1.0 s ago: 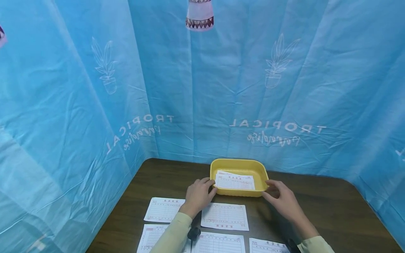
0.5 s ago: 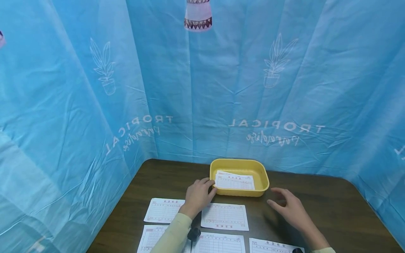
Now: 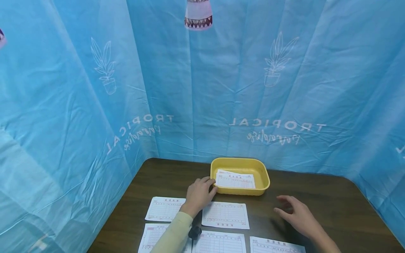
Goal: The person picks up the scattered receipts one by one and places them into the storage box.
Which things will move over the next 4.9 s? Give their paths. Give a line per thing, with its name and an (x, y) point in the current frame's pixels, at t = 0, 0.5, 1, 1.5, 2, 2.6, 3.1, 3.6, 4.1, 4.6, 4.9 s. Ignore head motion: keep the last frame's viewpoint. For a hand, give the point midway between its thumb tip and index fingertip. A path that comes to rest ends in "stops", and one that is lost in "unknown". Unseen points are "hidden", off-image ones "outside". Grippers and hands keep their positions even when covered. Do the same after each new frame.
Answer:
white printed receipt: (277, 248) (277, 248) (277, 248) (277, 248) (276, 249) (278, 249) (278, 248) (279, 247) (281, 247) (284, 243) (285, 238)
right hand: (277, 204) (281, 216) (284, 228) (290, 236) (293, 243) (292, 247) (291, 247) (289, 246) (289, 241) (294, 235) (294, 229)

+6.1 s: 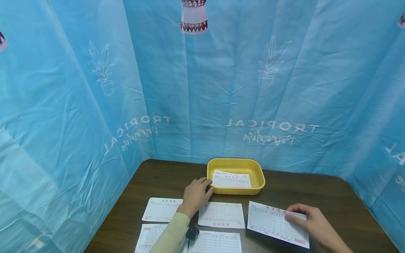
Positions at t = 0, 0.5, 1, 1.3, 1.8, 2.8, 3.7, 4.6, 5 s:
white printed receipt: (277, 224) (273, 210) (266, 194) (264, 190) (259, 187) (247, 180) (243, 179) (239, 174) (239, 174)
right hand: (287, 214) (281, 202) (275, 187) (273, 183) (268, 180) (256, 173) (251, 172) (247, 167) (247, 167)

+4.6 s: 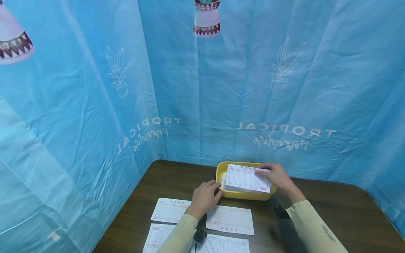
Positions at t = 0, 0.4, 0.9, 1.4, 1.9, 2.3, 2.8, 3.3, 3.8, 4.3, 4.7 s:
white printed receipt: (249, 178) (248, 179) (247, 180) (245, 182) (242, 183) stops
right hand: (258, 171) (257, 171) (255, 173) (252, 176) (249, 176) (248, 178) (249, 179) (249, 180) (250, 178) (248, 183) (247, 190)

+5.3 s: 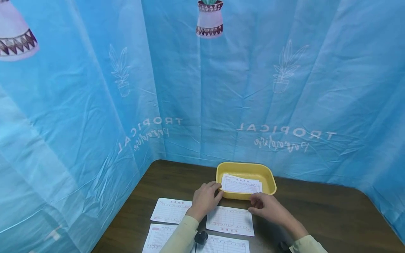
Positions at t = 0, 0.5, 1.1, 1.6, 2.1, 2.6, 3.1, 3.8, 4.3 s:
right hand: (249, 206) (249, 210) (249, 210) (249, 211) (247, 215) stops

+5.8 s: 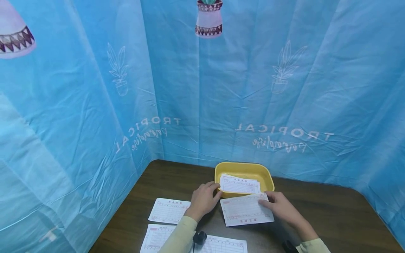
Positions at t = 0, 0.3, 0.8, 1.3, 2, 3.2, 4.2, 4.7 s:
white printed receipt: (247, 209) (249, 203) (250, 193) (251, 187) (248, 182) (247, 181) (243, 181) (241, 183)
right hand: (258, 200) (261, 194) (265, 187) (265, 181) (263, 178) (262, 178) (257, 178) (255, 179)

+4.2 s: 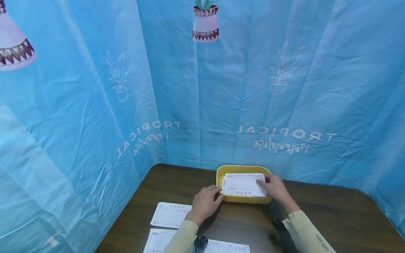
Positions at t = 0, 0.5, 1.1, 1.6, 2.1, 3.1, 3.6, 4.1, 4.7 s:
right hand: (259, 181) (256, 182) (255, 184) (259, 180) (259, 179) (255, 178) (253, 182) (251, 187) (248, 197)

